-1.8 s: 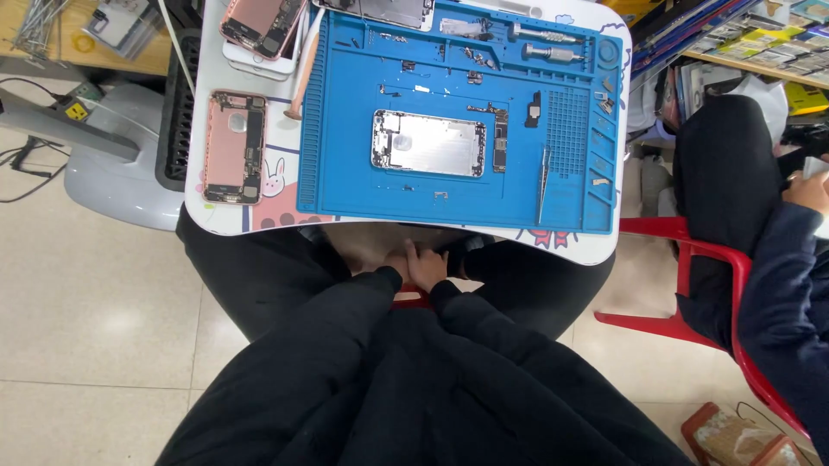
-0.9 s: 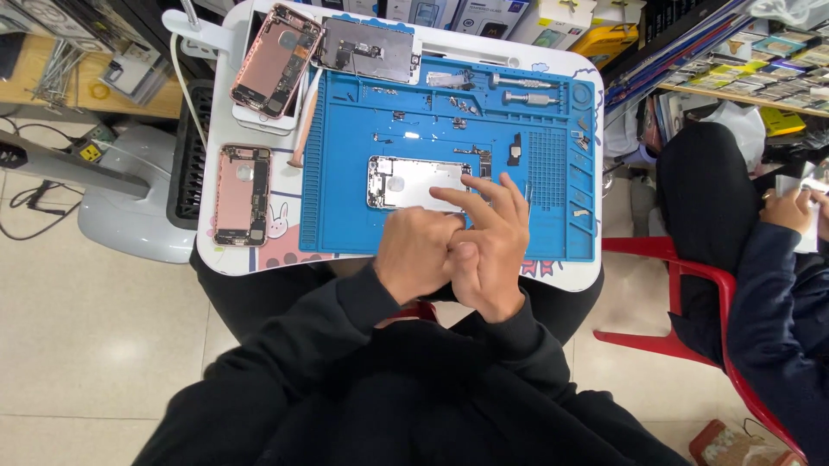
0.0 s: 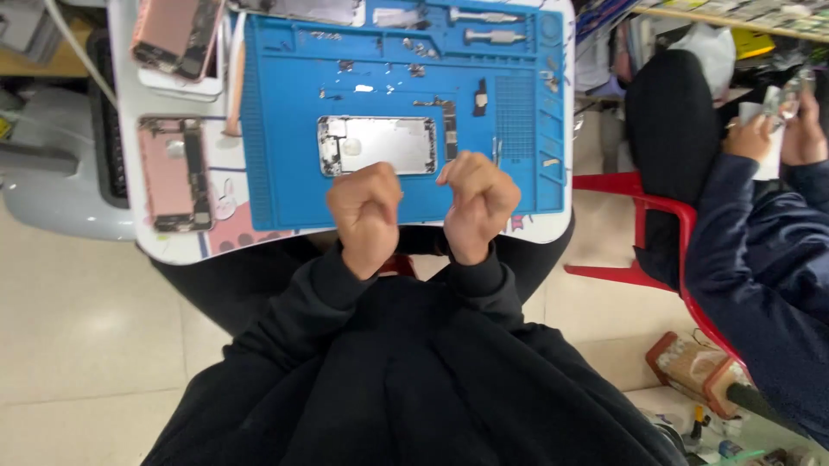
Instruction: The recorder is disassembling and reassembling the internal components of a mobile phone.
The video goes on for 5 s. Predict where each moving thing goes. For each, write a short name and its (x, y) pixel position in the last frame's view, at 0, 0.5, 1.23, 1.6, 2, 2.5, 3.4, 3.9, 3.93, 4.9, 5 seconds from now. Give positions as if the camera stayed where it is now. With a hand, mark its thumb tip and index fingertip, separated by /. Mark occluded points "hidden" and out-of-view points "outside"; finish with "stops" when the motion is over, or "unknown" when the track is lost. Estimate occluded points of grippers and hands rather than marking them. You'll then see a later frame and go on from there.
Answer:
curved metal tweezers: (497, 151) (497, 151) (497, 151) (497, 151) (523, 149) (516, 165) (500, 191) (507, 205) (505, 205) (498, 198) (497, 194)
left hand: (385, 190)/(387, 239) (388, 260)/(410, 251) (461, 294)/(445, 262) (369, 125)/(366, 140) (409, 103)/(404, 112) (409, 112)/(404, 117) (399, 106)/(391, 114) (380, 87)/(372, 95) (370, 79)/(363, 86) (348, 153)/(342, 131) (348, 153)/(341, 131)
right hand: (465, 183)/(452, 210) (460, 199)/(413, 193) (429, 223)/(407, 242) (508, 162)/(516, 158) (506, 176)/(508, 166) (520, 177)/(518, 170) (527, 168)/(533, 167) (519, 174)/(523, 175) stops

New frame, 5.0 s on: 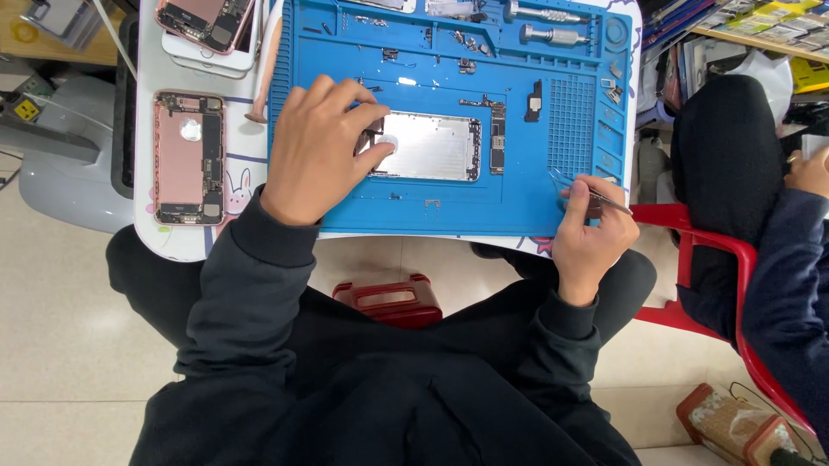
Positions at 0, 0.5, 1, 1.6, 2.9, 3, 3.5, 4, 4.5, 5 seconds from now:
silver phone housing: (421, 146) (421, 146) (420, 150) (422, 147) (438, 130) stops
curved metal tweezers: (592, 194) (588, 193) (573, 184) (560, 176) stops
silver precision screwdriver: (556, 35) (556, 35) (556, 35) (556, 35) (556, 35) (556, 35) (559, 33) (564, 95) (436, 131) (434, 132)
left hand: (385, 140)/(380, 113) (388, 149)/(377, 118) (366, 176)/(360, 125) (370, 173)/(374, 115) (383, 146)/(381, 102) (387, 149)/(385, 102) (389, 151)/(388, 102) (385, 151)/(388, 101) (384, 153)/(379, 108) (384, 153)/(378, 107)
right hand: (577, 181)/(581, 179) (573, 180)/(578, 176) (557, 184)/(574, 165) (555, 180)/(558, 160) (490, 86)/(484, 64) (558, 29)/(553, 12) (562, 30)/(560, 16) (555, 86)/(637, 43) (423, 140)/(440, 107) (418, 138)/(433, 109)

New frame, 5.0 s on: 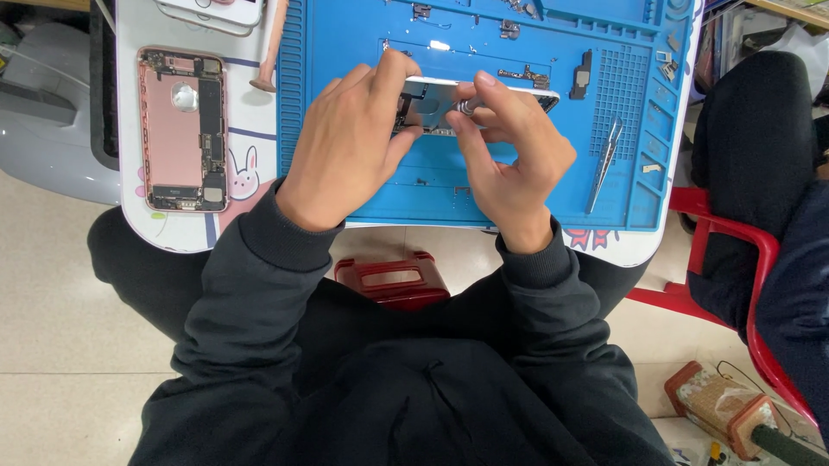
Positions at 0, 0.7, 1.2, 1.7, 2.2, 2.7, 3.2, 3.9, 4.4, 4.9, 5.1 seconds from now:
silver precision screwdriver: (468, 105) (465, 104) (452, 108) (458, 106) (451, 111) (447, 113) (450, 112) (448, 112) stops
left hand: (408, 126)/(408, 71) (407, 125)/(408, 71) (408, 123)/(401, 84) (403, 118)/(399, 93) (407, 124)/(414, 97) (410, 121)/(412, 98) stops
right hand: (452, 112)/(482, 77) (448, 112)/(475, 79) (450, 96)/(458, 82) (457, 101)/(463, 78) (447, 112)/(449, 82) (443, 112)/(445, 90) (443, 111)/(452, 91) (447, 113)/(448, 91) stops

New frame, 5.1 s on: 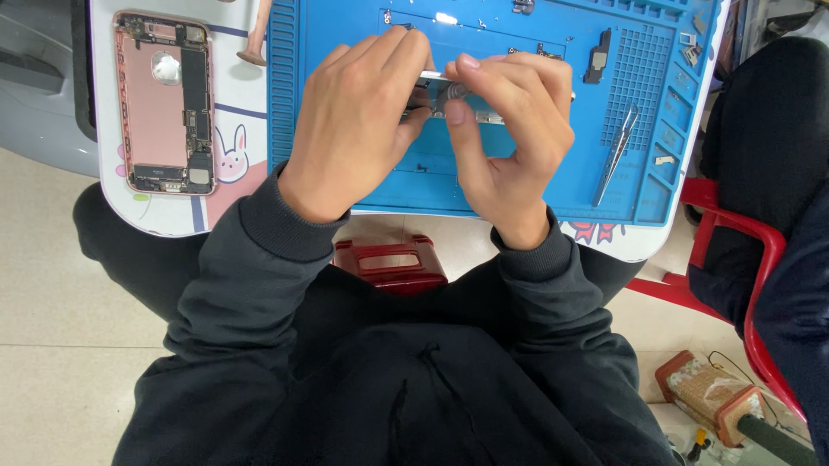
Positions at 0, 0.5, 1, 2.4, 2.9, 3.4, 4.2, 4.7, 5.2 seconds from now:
silver phone housing: (483, 101) (485, 101) (486, 99) (494, 101) stops
curved metal tweezers: (615, 157) (615, 157) (615, 157) (615, 157) (615, 157) (615, 157) (615, 157) (631, 158) (539, 157)
silver precision screwdriver: (456, 92) (460, 94) (460, 94) hidden hidden hidden outside stops
left hand: (415, 96)/(416, 74) (417, 94)/(418, 73) (416, 95)/(417, 72) (423, 99)/(427, 73) (425, 97)/(429, 73) (427, 97)/(434, 71) (430, 102)/(436, 70) (429, 101)/(436, 73) (422, 102)/(426, 76)

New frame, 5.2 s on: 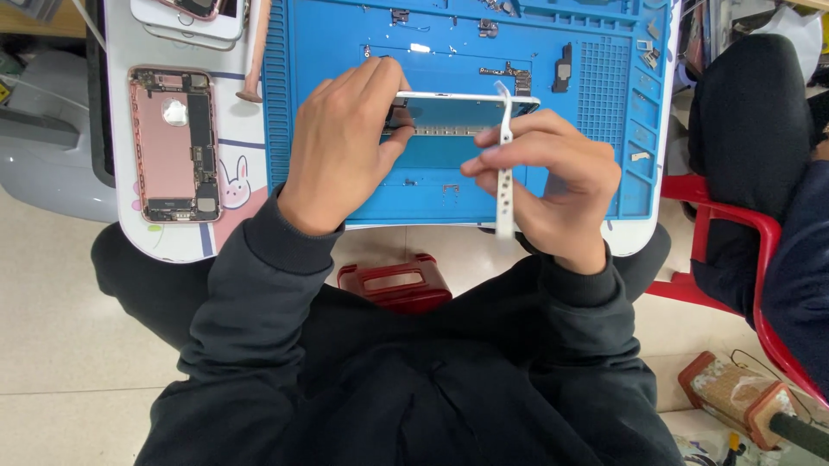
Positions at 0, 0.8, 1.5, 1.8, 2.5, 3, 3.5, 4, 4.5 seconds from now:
curved metal tweezers: (505, 160) (466, 142) (463, 141) (466, 141) (468, 138) (468, 137) (466, 138) (467, 148) (464, 149)
right hand: (471, 173)/(485, 149) (447, 142)/(451, 130) (443, 140)/(449, 129) (444, 140)/(450, 128) (449, 134)/(454, 127) (449, 132)/(455, 125) (445, 133)/(453, 126) (448, 142)/(452, 135) (445, 146)/(449, 137)

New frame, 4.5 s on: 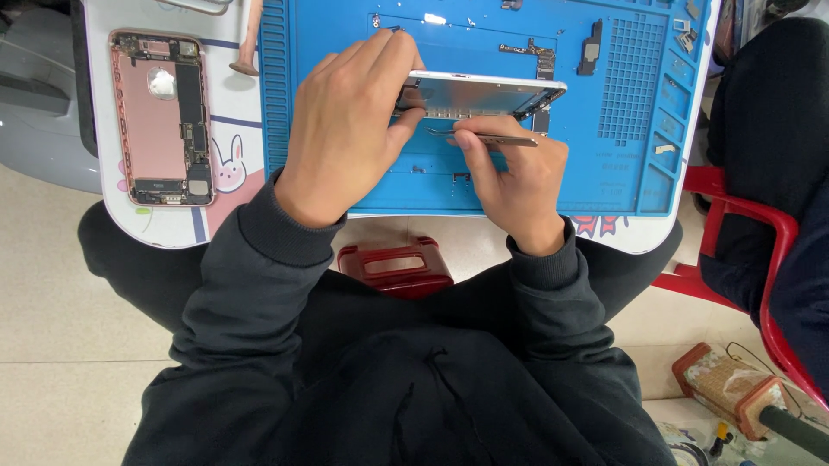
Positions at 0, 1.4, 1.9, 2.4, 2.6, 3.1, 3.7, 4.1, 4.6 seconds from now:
curved metal tweezers: (482, 137) (494, 135) (494, 137) (496, 135) (494, 138) (492, 138) (716, 107) (681, 108) (675, 104)
right hand: (458, 133)/(464, 123) (467, 130)/(473, 123) (467, 131)/(471, 123) (469, 129)/(475, 121) (469, 130)/(473, 124) (468, 132)/(472, 124) (698, 83)/(696, 86) (660, 91)/(653, 95) (660, 87)/(652, 90)

